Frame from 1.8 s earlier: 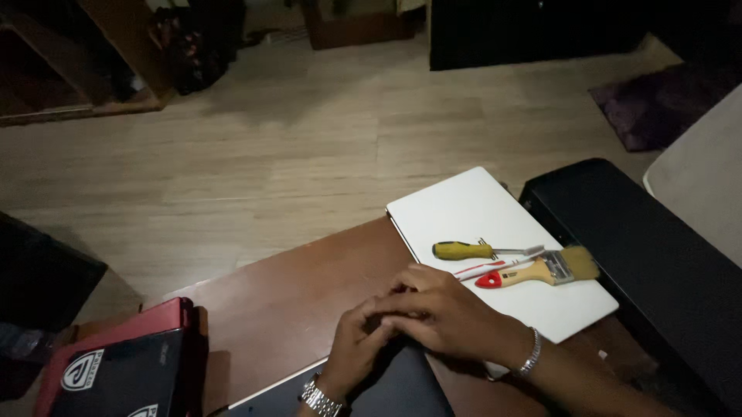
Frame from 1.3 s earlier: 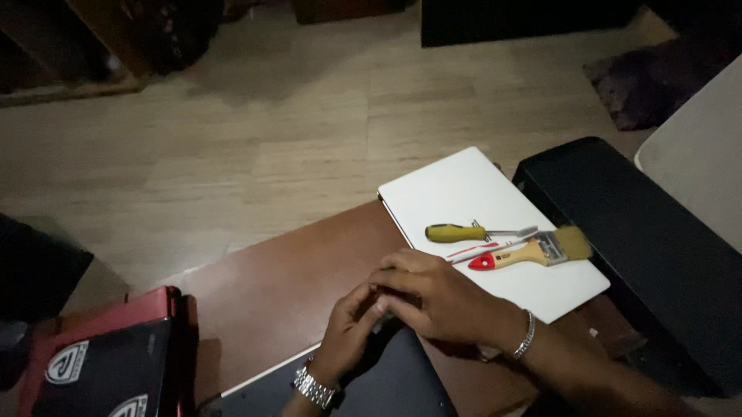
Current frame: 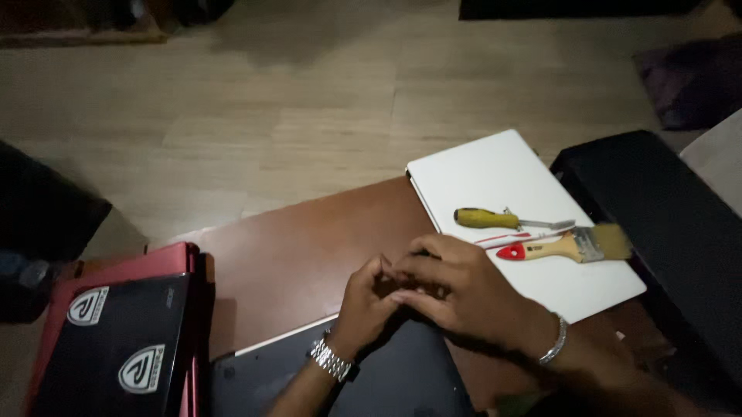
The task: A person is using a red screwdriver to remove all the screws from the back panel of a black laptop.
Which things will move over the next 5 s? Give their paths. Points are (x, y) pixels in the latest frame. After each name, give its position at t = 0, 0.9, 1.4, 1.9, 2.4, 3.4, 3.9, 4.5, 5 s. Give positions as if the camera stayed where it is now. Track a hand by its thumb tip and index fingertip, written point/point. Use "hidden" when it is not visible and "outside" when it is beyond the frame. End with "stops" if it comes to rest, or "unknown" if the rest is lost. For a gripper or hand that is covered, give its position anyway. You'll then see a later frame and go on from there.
small black netbook with white stickers: (110, 361) (110, 361) (110, 361) (110, 361) (110, 361) (110, 361) outside outside (77, 409)
left hand: (412, 288)/(396, 285) (409, 282)/(414, 271) (417, 277)/(420, 268) (417, 283)/(410, 273) (416, 282)/(417, 274) outside/(7, 403) outside outside (76, 347)/(73, 376)
right hand: (393, 298)/(396, 274) (421, 276)/(392, 259) (405, 273)/(387, 256) (406, 279)/(397, 260) (405, 282)/(399, 265) (409, 277)/(389, 252) (412, 280)/(377, 257) (405, 278)/(385, 257) (406, 268)/(392, 254)

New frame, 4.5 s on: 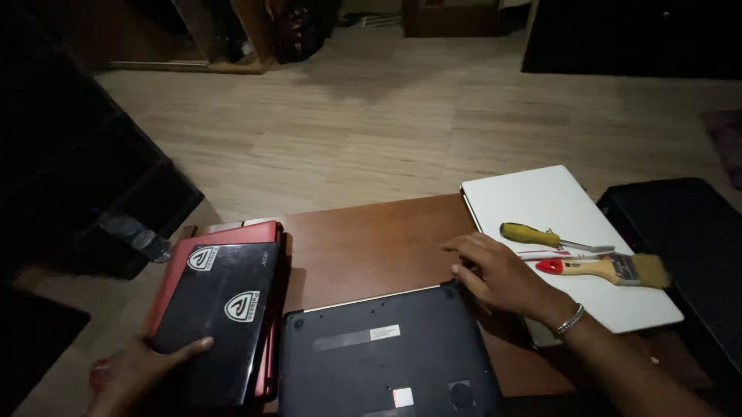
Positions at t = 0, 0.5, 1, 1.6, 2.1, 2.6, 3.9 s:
small black netbook with white stickers: (217, 321) (230, 295) (366, 216) (377, 230) (383, 236) stops
left hand: (210, 343)/(178, 341) (205, 274)/(194, 299) (355, 171)/(332, 196) (369, 190)/(348, 211) (375, 198)/(352, 209) (380, 205)/(364, 199) (405, 334)/(405, 293)
right hand: (455, 268)/(441, 249) (457, 260)/(446, 248) (455, 257)/(455, 258) (456, 259)/(444, 246) stops

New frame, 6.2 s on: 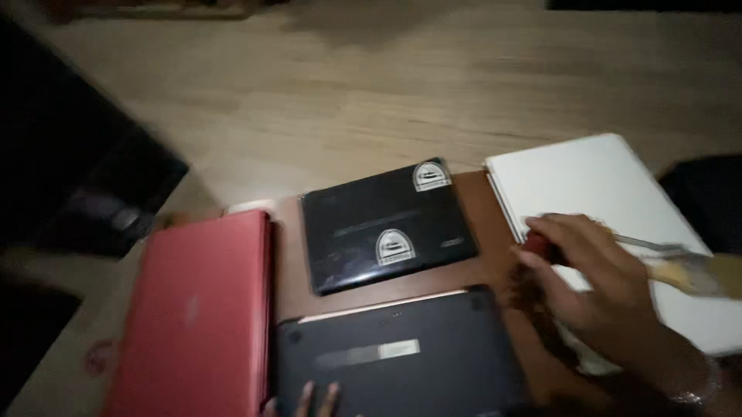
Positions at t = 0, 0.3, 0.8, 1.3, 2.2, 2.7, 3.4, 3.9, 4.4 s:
red screwdriver: (534, 249) (530, 261) (448, 342) (452, 350) (340, 316) (335, 324) (293, 300) hidden hidden
left hand: outside/(338, 387) outside (306, 403)/(284, 342) (309, 402)/(300, 335) (314, 375)/(311, 331) (301, 352)/(316, 326) (296, 339)/(309, 306) (301, 338)/(309, 327) (300, 334)/(309, 306)
right hand: (522, 257)/(531, 225) (531, 267)/(533, 227) (449, 347)/(439, 322) (434, 360)/(445, 328) (348, 333)/(346, 291) (340, 339)/(335, 307) (264, 345)/(249, 315) (265, 338)/(237, 324) (257, 322)/(234, 303)

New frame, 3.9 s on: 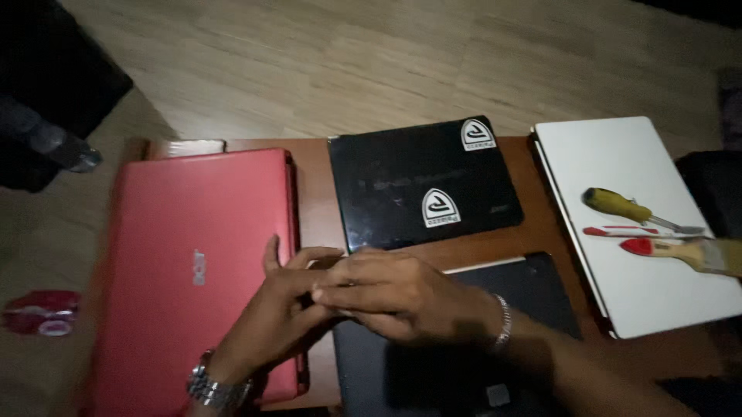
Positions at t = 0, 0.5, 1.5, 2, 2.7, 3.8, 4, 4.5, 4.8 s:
red screwdriver: hidden hidden (327, 287) (331, 279) (328, 281) (349, 251) (342, 265) stops
left hand: (347, 306)/(355, 294) (346, 302)/(356, 271) (352, 302)/(346, 267) (350, 291)/(349, 246) (340, 293)/(350, 275) (323, 301)/(334, 287) (330, 306)/(339, 296) (328, 304)/(342, 290) (320, 302)/(339, 293)
right hand: (343, 313)/(316, 297) (326, 293)/(306, 271) (317, 304)/(315, 279) (328, 301)/(312, 270) (334, 290)/(308, 273) (348, 268)/(347, 230) (343, 282)/(332, 248) (335, 289)/(327, 259) (341, 287)/(333, 256)

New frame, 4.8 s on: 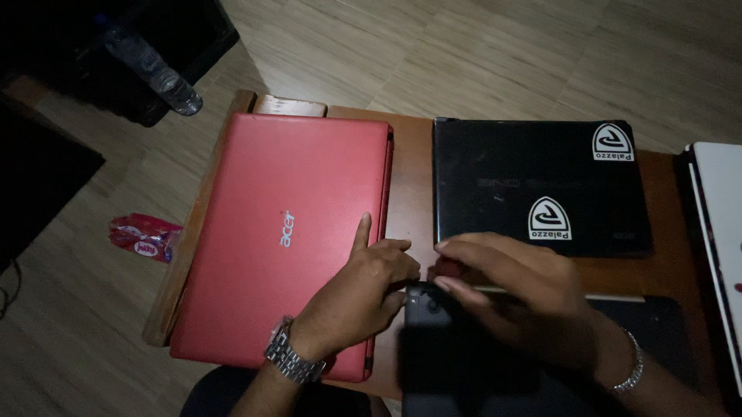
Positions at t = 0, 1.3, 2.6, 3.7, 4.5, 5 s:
red screwdriver: (444, 270) hidden hidden (550, 322) (433, 292) (428, 289)
left hand: (399, 293)/(420, 288) (506, 344)/(520, 340) (496, 313)/(497, 302) (405, 337)/(403, 280) (414, 337)/(412, 288) (428, 316)/(449, 267)
right hand: (442, 288)/(441, 253) (518, 344)/(507, 327) (643, 282)/(641, 291) (546, 346)/(540, 295) (423, 311)/(418, 275) (413, 308)/(407, 276)

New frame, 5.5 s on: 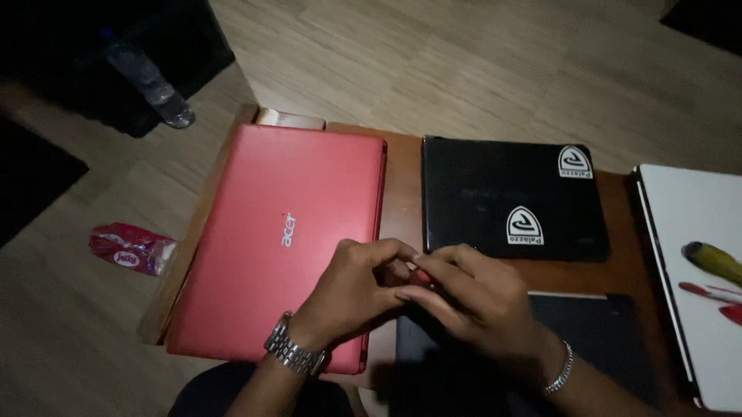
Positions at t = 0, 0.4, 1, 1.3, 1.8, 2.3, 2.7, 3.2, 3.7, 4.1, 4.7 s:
red Acer laptop: (285, 236) (285, 236) (285, 236) (285, 236) (285, 227) (272, 217) stops
red screwdriver: (419, 278) (392, 282) hidden hidden hidden hidden hidden (430, 272) (410, 274) (407, 278) (410, 287)
left hand: (432, 297)/(423, 272) (407, 304)/(410, 288) (426, 295)/(408, 297) (420, 293)/(416, 292) (367, 300)/(364, 231) (346, 287)/(344, 219) (400, 302)/(414, 270) (429, 293)/(430, 277) (428, 307)/(406, 287) (424, 292)/(429, 277) (422, 301)/(417, 291)
right hand: (404, 296)/(409, 258) (404, 314)/(387, 285) (404, 304)/(400, 275) (410, 298)/(409, 284) (413, 304)/(410, 288) (427, 315)/(419, 286) (413, 302)/(393, 269) (410, 287)/(423, 263) (409, 307)/(411, 265) (417, 294)/(404, 260) (422, 292)/(399, 272)

